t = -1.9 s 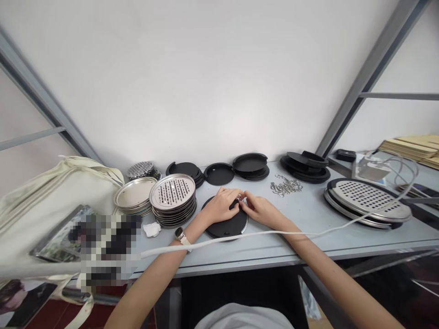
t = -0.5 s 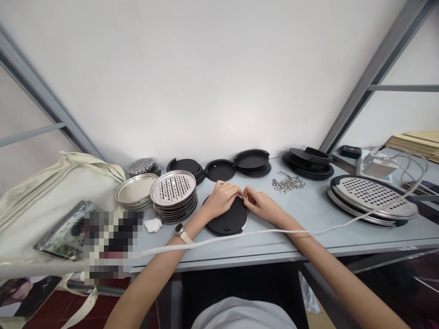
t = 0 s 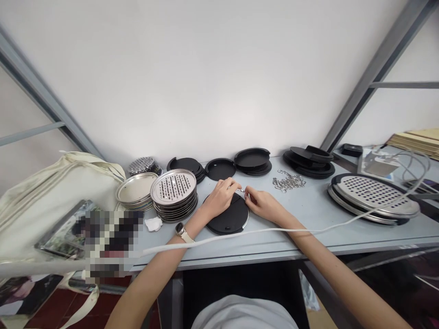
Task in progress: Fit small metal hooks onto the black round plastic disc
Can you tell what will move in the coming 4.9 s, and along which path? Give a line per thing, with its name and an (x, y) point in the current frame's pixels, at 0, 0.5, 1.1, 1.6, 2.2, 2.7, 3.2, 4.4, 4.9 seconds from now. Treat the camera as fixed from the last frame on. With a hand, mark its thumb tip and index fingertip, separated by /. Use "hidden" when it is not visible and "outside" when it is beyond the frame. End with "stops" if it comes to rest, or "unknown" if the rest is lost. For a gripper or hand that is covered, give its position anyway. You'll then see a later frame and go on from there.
left hand: (232, 190)/(242, 190) (236, 192)/(244, 192) (232, 193)/(239, 190) (237, 201)/(245, 190) stops
right hand: (248, 198)/(246, 199) (245, 196)/(243, 199) (244, 199)/(246, 206) (245, 199)/(240, 201) (244, 199)/(244, 205) (244, 200)/(242, 204) stops

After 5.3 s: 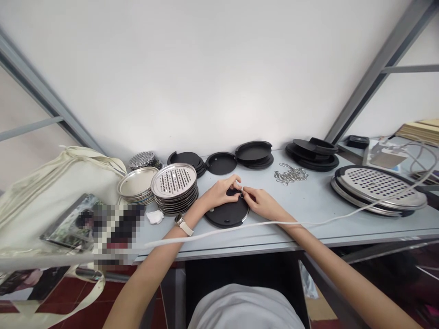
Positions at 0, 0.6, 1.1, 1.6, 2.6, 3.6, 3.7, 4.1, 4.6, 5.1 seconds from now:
left hand: (239, 196)/(243, 184) (238, 195)/(243, 183) (238, 195)/(243, 183) (238, 193)/(244, 189) (238, 187)/(243, 188) (235, 187)/(242, 187) (236, 188)/(242, 187) (237, 187)/(242, 185) (238, 187)/(239, 185) (238, 193)/(231, 197)
right hand: (244, 194)/(243, 202) (246, 194)/(247, 202) (247, 195)/(248, 201) (246, 196)/(249, 201) (248, 190)/(246, 191) (247, 193)/(244, 194) (247, 193)/(243, 191) (245, 193)/(244, 194) (247, 192)/(247, 196) (247, 192)/(247, 196)

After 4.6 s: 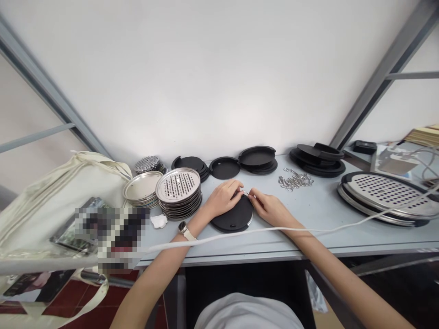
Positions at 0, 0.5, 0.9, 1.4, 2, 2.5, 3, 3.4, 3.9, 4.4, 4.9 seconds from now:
left hand: (243, 192)/(244, 190) (242, 199)/(235, 202) (246, 203)/(238, 206) (247, 203)/(248, 191) (247, 204)/(244, 200) stops

